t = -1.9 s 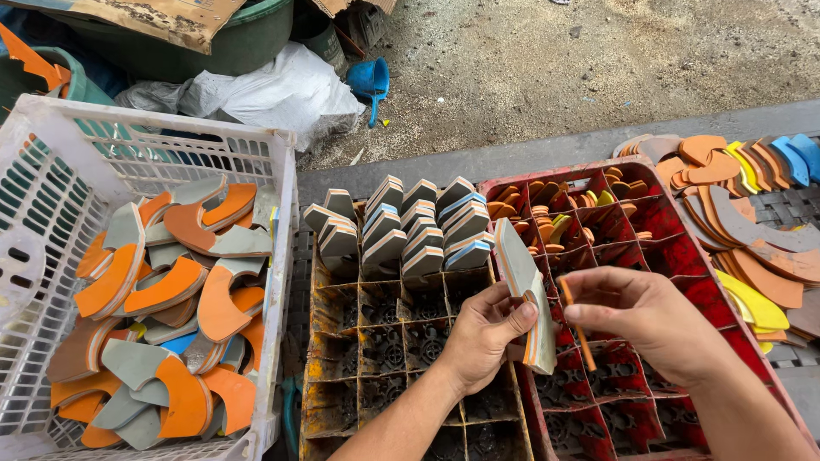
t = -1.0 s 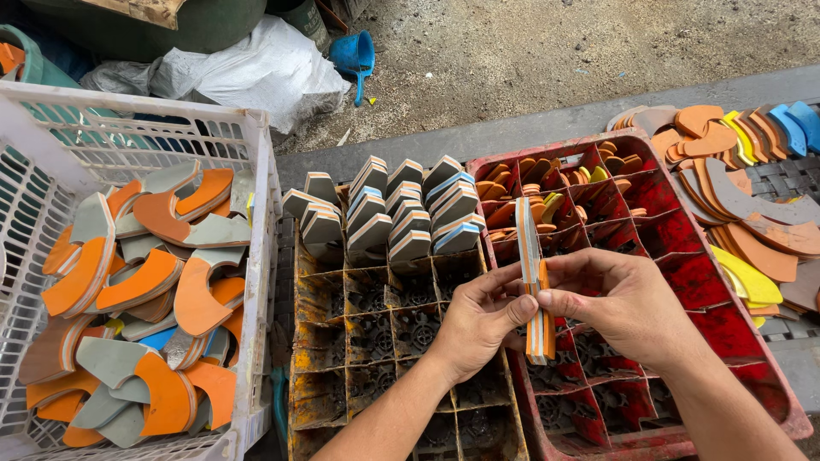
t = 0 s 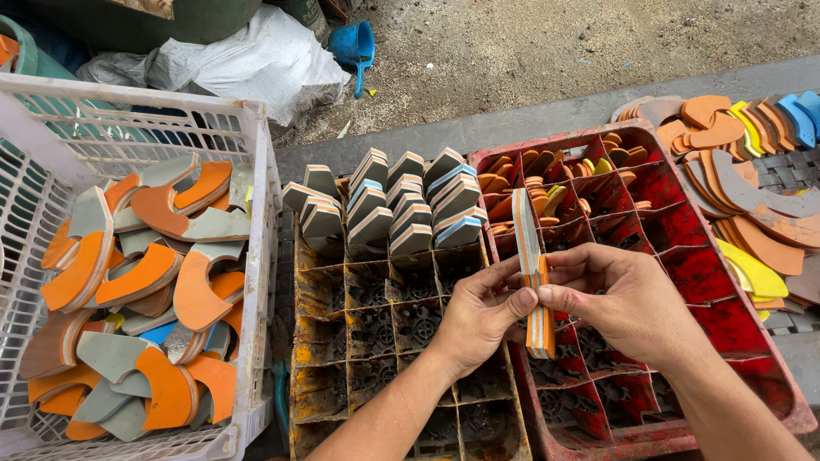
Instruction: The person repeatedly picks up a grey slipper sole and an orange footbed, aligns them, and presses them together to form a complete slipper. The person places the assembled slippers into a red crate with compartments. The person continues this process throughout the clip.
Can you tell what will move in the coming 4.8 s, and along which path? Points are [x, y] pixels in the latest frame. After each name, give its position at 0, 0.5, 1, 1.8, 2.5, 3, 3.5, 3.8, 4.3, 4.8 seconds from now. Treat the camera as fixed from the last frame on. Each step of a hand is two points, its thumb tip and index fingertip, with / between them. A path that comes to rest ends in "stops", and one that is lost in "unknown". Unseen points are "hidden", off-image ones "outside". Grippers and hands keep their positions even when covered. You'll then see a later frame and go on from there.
grey layered slipper sole: [532, 271] [530, 272] [538, 262] [532, 270] [519, 267] [528, 272] [557, 244] [553, 247] [527, 239] [541, 278]
curved orange footbed piece: [547, 306] [546, 306] [547, 294] [542, 299] [550, 311] [552, 319] [563, 287] [566, 291] [530, 282] [547, 315]
left hand: [533, 294]/[536, 257] [536, 295]/[536, 258] [540, 315]/[540, 247] [538, 322]/[545, 252] [538, 328]/[549, 282] [531, 335]/[525, 280] [555, 329]/[535, 299] [549, 332]/[532, 289] [547, 310]/[533, 300] [521, 315]/[548, 291]
right hand: [541, 289]/[546, 267] [542, 285]/[548, 270] [543, 278]/[548, 263] [536, 283]/[543, 269] [544, 286]/[543, 267] [547, 308]/[550, 282] [555, 266]/[570, 253] [560, 267]/[570, 253] [548, 279]/[545, 249] [555, 286]/[537, 263]

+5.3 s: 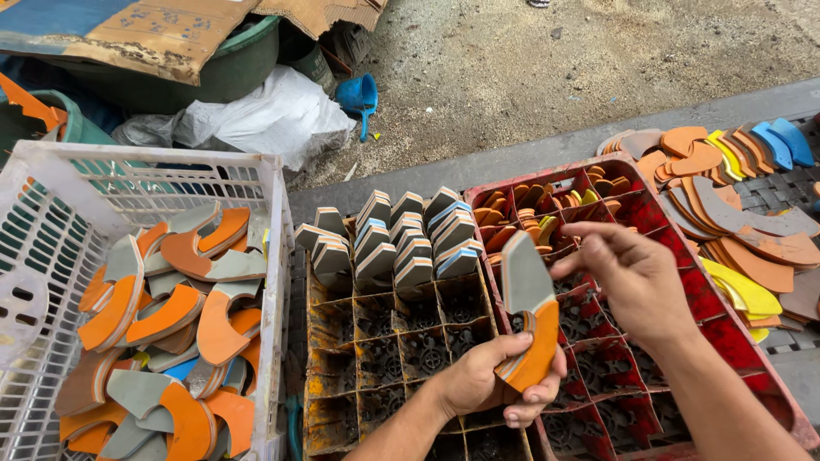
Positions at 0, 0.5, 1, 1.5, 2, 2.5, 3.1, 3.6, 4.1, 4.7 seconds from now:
grey layered slipper sole: [533, 302] [532, 298] [537, 347] [537, 364] [527, 338] [501, 311] [469, 301] [458, 287] [467, 293] [154, 296]
curved orange footbed piece: [539, 346] [534, 343] [532, 389] [537, 411] [534, 386] [511, 352] [484, 339] [480, 319] [480, 334] [186, 299]
left hand: [527, 331]/[554, 371] [529, 327]/[548, 368] [476, 297]/[547, 351] [485, 313]/[551, 349] [476, 306]/[545, 341] [445, 289]/[513, 325] [422, 282]/[476, 330] [399, 283]/[458, 292] [414, 268]/[466, 290] [232, 288]/[286, 248]
right hand: [580, 253]/[562, 240] [541, 322]/[527, 291] [577, 299]/[523, 329] [564, 332]/[524, 343] [539, 293]/[509, 319] [506, 290]/[497, 265] [472, 403]/[469, 293] [479, 369]/[493, 338] [464, 387]/[492, 359] [540, 323]/[560, 312]

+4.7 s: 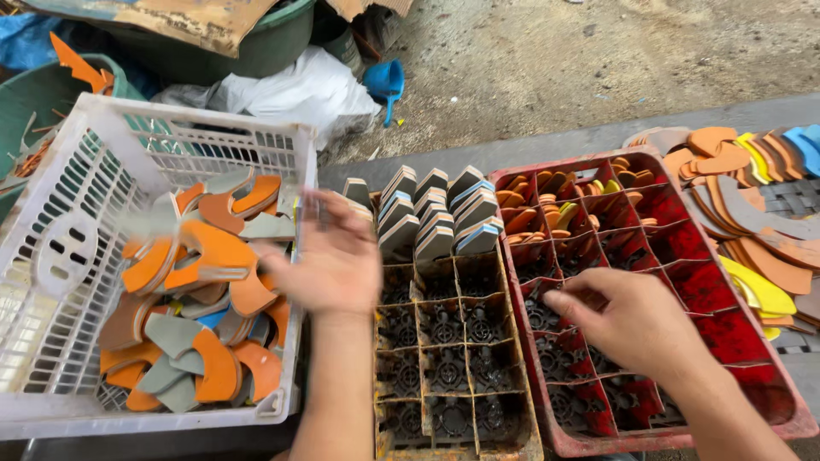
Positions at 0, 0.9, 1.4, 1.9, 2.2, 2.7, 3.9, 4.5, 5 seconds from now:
grey layered slipper sole: [192, 241] [219, 279] stops
grey layered slipper sole: [433, 245] [433, 245] [433, 245] [433, 245] [433, 245] [433, 245] [435, 224] [419, 310] [445, 323]
left hand: [265, 236]/[317, 201] [435, 228]/[429, 229] [430, 244]/[426, 244] [414, 229]/[413, 227] [424, 260]/[410, 266] [432, 286]/[416, 267] [425, 229]/[413, 225] [426, 282]/[417, 274] [458, 319]/[446, 288]
right hand: [551, 293]/[571, 286] [605, 228]/[602, 211] [611, 228]/[607, 214] [607, 226]/[602, 212] [604, 222]/[599, 208] [607, 226]/[605, 213] [603, 224]/[599, 210] [626, 219]/[617, 202] [614, 221]/[606, 211]

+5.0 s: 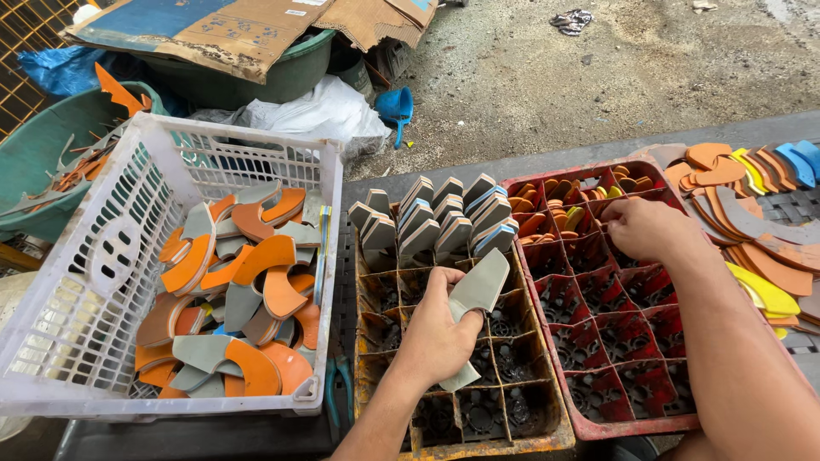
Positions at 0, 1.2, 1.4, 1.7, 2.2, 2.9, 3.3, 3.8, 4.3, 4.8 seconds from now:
grey layered slipper sole: [464, 316] [551, 260] [550, 260] [550, 259] [553, 261] [552, 262] [552, 261] [551, 265] [604, 270] [578, 260]
curved orange footbed piece: hidden [596, 271] [581, 288] [569, 288] [568, 290] [567, 291] [567, 290] [566, 295] [609, 304] [594, 278]
left hand: [478, 309]/[464, 282] [554, 257]/[566, 238] [551, 259]/[562, 238] [553, 260]/[564, 239] [557, 262]/[565, 239] [557, 262]/[563, 238] [557, 261]/[565, 240] [557, 269]/[560, 247] [597, 303]/[601, 288] [598, 294]/[590, 270]
right hand: [617, 224]/[609, 217] [588, 274]/[588, 245] [578, 279]/[578, 255] [570, 278]/[569, 257] [566, 273]/[569, 258] [564, 276]/[567, 259] [562, 275]/[568, 260] [559, 284]/[568, 262] [613, 291]/[601, 265] [591, 269]/[585, 250]

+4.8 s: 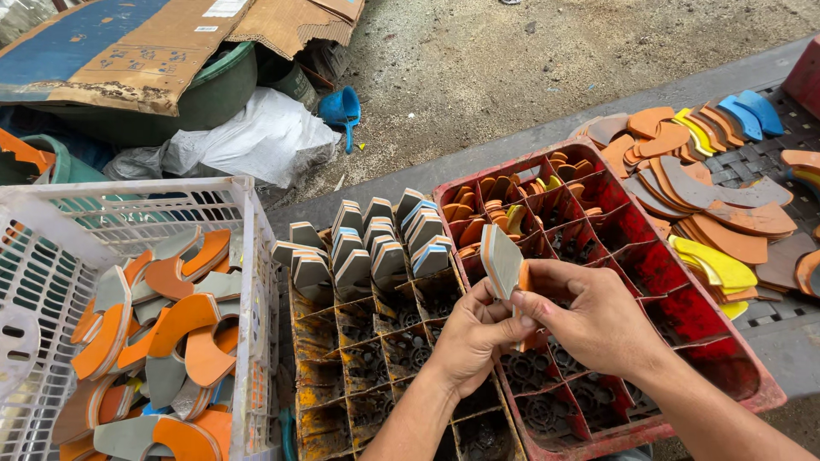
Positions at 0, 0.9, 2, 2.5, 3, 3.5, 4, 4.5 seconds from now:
grey layered slipper sole: [507, 279] [516, 273] [508, 270] [517, 257] [468, 247] [478, 248] stops
curved orange footbed piece: [524, 301] [535, 303] [522, 299] [519, 303] [475, 280] [480, 284] stops
left hand: [529, 319]/[522, 289] [527, 319]/[518, 307] [526, 319]/[524, 303] [534, 320]/[527, 293] [503, 291]/[479, 264] [505, 294]/[486, 267] [507, 296]/[487, 271] [505, 302]/[485, 273]
right hand: [516, 295]/[512, 268] [525, 286]/[519, 270] [535, 295]/[531, 277] [525, 279]/[530, 278] [576, 213]/[577, 197] [543, 221]/[544, 211] [544, 222]/[548, 216] [549, 220]/[553, 211]

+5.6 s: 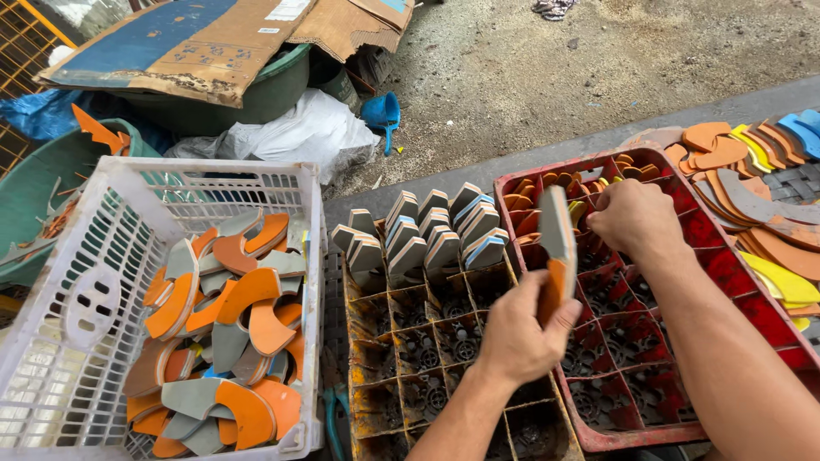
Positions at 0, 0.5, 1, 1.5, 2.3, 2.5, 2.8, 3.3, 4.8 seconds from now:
grey layered slipper sole: [559, 254] [564, 260] [532, 249] [533, 251] [516, 242] [543, 255] [537, 251] [566, 264] [556, 250]
curved orange footbed piece: hidden hidden [605, 266] [567, 289] [582, 282] [572, 294] [525, 289] [523, 280] [538, 277]
left hand: [576, 304]/[555, 279] [576, 306]/[559, 295] [526, 275]/[549, 268] [529, 278]/[548, 269] [509, 263]/[506, 247] [549, 292]/[541, 280] [511, 267]/[530, 283] [508, 261]/[521, 277] [545, 276]/[536, 274]
right hand: [594, 220]/[601, 209] [608, 212]/[612, 201] [618, 222]/[613, 203] [571, 286]/[575, 279] [578, 251]/[580, 247] [561, 264]/[574, 252] [573, 259]/[587, 256] [546, 278]/[545, 252] [549, 263]/[564, 255]

